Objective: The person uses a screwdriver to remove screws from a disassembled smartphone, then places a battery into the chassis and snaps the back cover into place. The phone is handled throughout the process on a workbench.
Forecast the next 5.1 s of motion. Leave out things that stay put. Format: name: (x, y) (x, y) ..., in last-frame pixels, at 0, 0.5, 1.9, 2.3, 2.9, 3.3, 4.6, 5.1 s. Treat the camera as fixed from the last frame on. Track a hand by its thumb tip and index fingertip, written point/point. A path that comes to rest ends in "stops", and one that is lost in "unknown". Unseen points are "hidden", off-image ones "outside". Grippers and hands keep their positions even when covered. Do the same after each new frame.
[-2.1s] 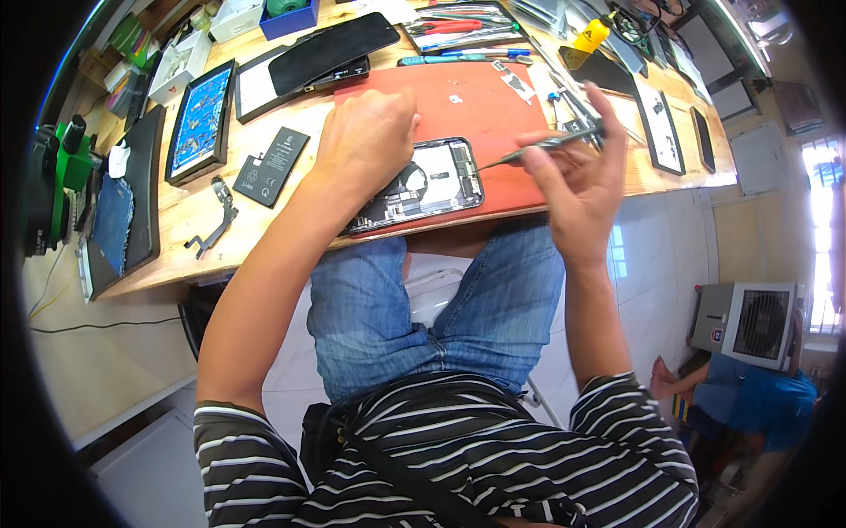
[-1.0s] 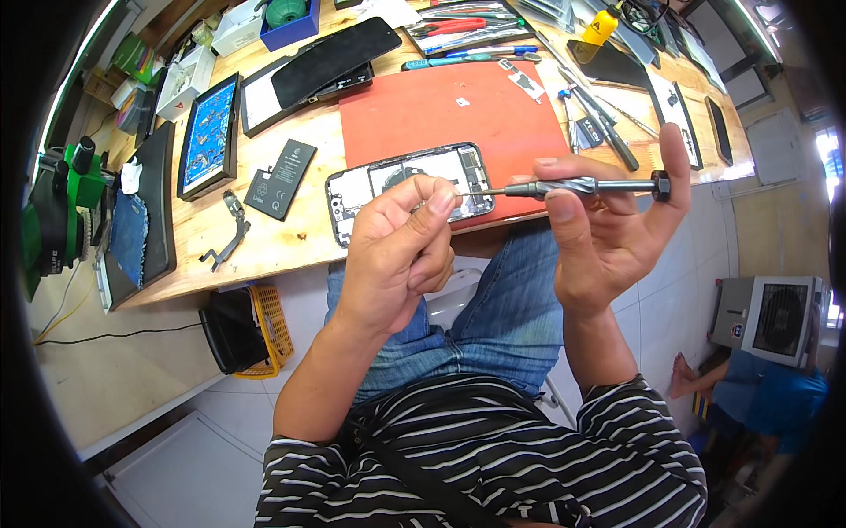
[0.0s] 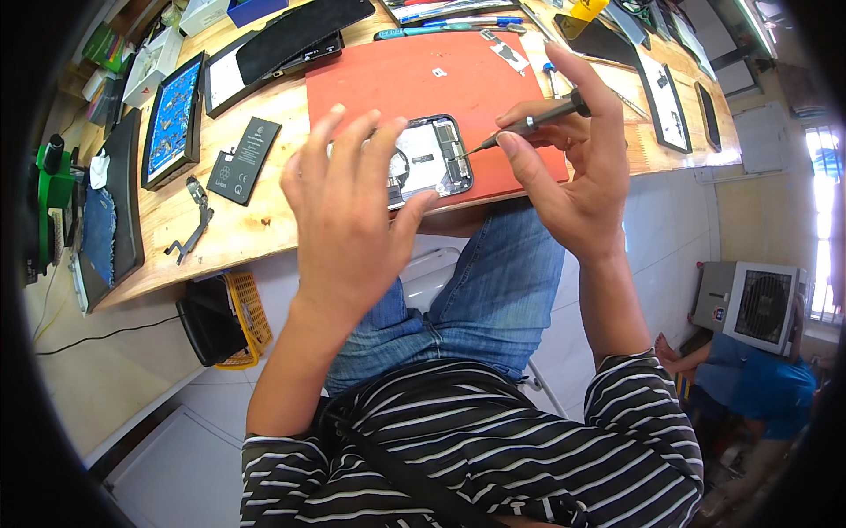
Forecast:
grey precision screwdriver: (535, 123) (521, 120) (498, 118) (501, 115) (580, 155) (554, 212) (443, 251) (477, 252)
smartphone chassis: (403, 165) (397, 165) (393, 165) (391, 170) (385, 207) (444, 214) (405, 172) (396, 172)
black L-shaped phone battery: (245, 161) (245, 161) (245, 161) (245, 161) (245, 161) (245, 161) (357, 177) (378, 184)
left hand: (417, 195)/(396, 119) (412, 203)/(382, 120) (417, 210)/(389, 129) (410, 213)/(385, 125) (367, 257)/(359, 137) (400, 246)/(395, 122) (330, 217)/(294, 118) (354, 224)/(342, 133)
right hand: (507, 140)/(544, 51) (500, 142)/(517, 48) (483, 149)/(477, 63) (484, 146)/(494, 53) (530, 166)/(526, 150) (518, 225)/(510, 241) (401, 262)/(390, 261) (431, 259)/(418, 254)

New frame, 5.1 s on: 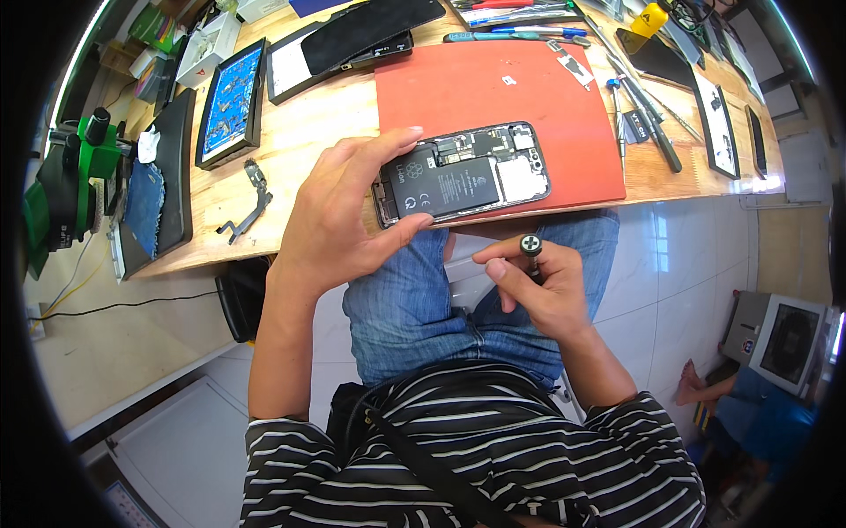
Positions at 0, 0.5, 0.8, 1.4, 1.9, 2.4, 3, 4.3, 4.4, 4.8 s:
grey precision screwdriver: (533, 260) (564, 218) (490, 189) (478, 195) (643, 149) (659, 161) (666, 161) (665, 160) stops
left hand: (415, 221)/(413, 132) (427, 233)/(427, 156) (435, 254)/(432, 188) (440, 243)/(435, 195) (470, 242)/(442, 175) (450, 241)/(424, 169) (446, 249)/(428, 177) (443, 246)/(453, 184) (456, 259)/(470, 202) (465, 242)/(476, 192)
right hand: (488, 263)/(475, 257) (523, 216)/(506, 192) (502, 202)/(467, 164) (498, 205)/(453, 166) (603, 146)/(594, 126) (622, 158)/(617, 146) (628, 160)/(621, 149) (625, 153)/(619, 149) (624, 154)/(617, 151) (621, 145)/(614, 145)

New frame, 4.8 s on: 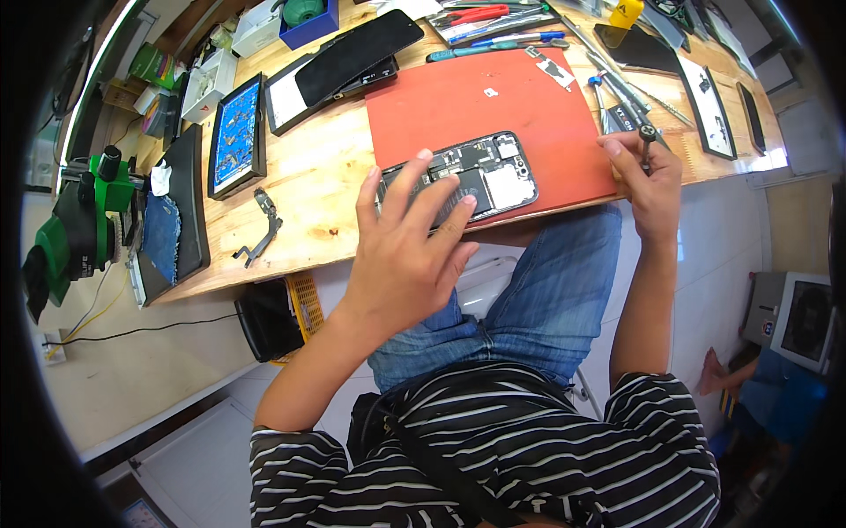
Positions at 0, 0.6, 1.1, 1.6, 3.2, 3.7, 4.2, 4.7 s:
grey precision screwdriver: (646, 148) (644, 99) (632, 91) (617, 82) stops
black phone screen panel: (358, 57) (359, 50) (337, 54) (383, 117) (387, 119) (405, 123) (403, 128) (401, 130)
left hand: (464, 251)/(468, 203) (327, 111)/(331, 52) (311, 70)/(327, 45) (340, 121)/(336, 111) (383, 151)/(368, 110) (387, 161)/(377, 140) stops
right hand: (608, 141)/(602, 142) (633, 109)/(633, 89) (580, 126)/(583, 74) (515, 214)/(468, 135) (507, 150)/(479, 134) (511, 173)/(466, 142) (517, 181)/(478, 160) (519, 179)/(477, 159)

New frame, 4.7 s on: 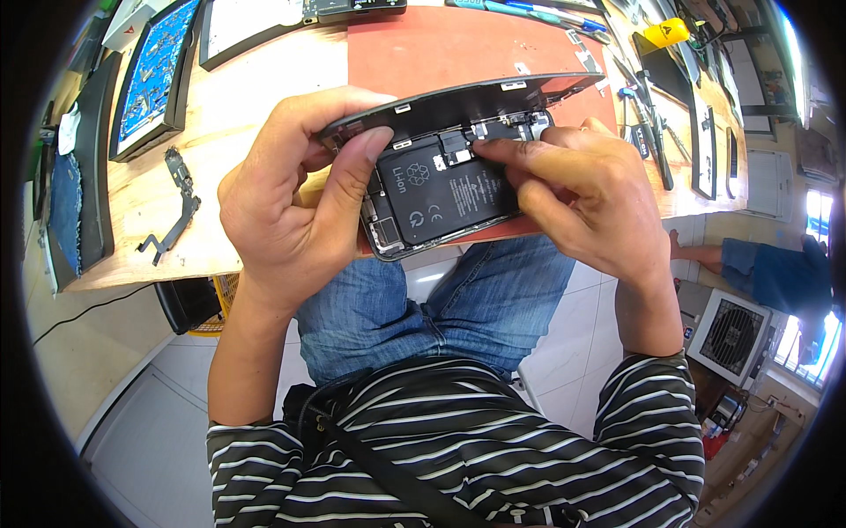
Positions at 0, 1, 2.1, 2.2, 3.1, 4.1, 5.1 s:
right hand: (534, 185)/(486, 147) (536, 186)/(488, 145) (525, 169)/(496, 149) (521, 176)/(494, 152) (525, 178)/(496, 154) (520, 187)/(492, 155) (562, 159)/(524, 121)

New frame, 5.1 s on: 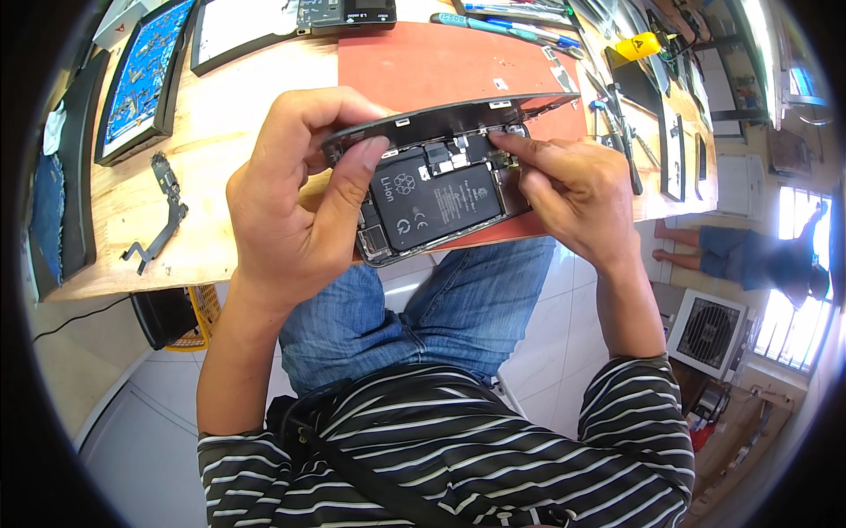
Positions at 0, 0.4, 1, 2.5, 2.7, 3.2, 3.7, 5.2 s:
smartphone chassis: (444, 193) (443, 192) (447, 188) (452, 205) (451, 207) (450, 177) (463, 172) (461, 169)
black phone screen panel: (452, 123) (447, 115) (451, 113) (464, 163) (462, 163) (452, 151) (473, 150) (467, 146)
left hand: (374, 144)/(362, 116) (371, 130)/(362, 99) (373, 126)/(365, 92) (459, 209)/(490, 113) (446, 198)/(489, 103) (447, 194)/(478, 92) (463, 196)/(490, 98) (461, 194)/(487, 84)
right hand: (537, 169)/(501, 133) (524, 169)/(502, 142) (502, 164)/(514, 159) (475, 211)/(487, 209) (478, 212)/(487, 207) (507, 244)/(504, 241) (501, 214)/(500, 217) (460, 254)/(462, 241)

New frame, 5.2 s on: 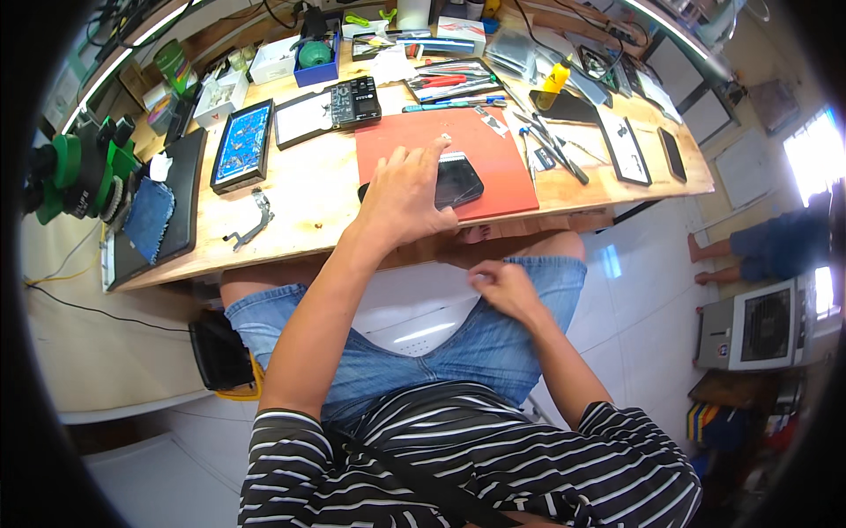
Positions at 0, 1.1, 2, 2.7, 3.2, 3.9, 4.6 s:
smartphone chassis: (439, 198) (421, 215) (428, 216) (428, 216) (428, 216) (426, 213) (424, 202)
black phone screen panel: (440, 183) (421, 203) (422, 200) (422, 200) (422, 200) (425, 196) (421, 189)
left hand: (444, 215)/(440, 141) (423, 236)/(433, 154) (326, 252)/(315, 233) (185, 320)/(177, 311) (292, 276)/(280, 252) (414, 239)/(415, 164) (407, 225)/(410, 146)
right hand: (470, 282)/(473, 276) (412, 269)/(420, 261) (440, 273)/(448, 276) (438, 292)/(440, 284) (410, 300)/(407, 297) (507, 141)/(515, 133) (529, 220)/(530, 211)

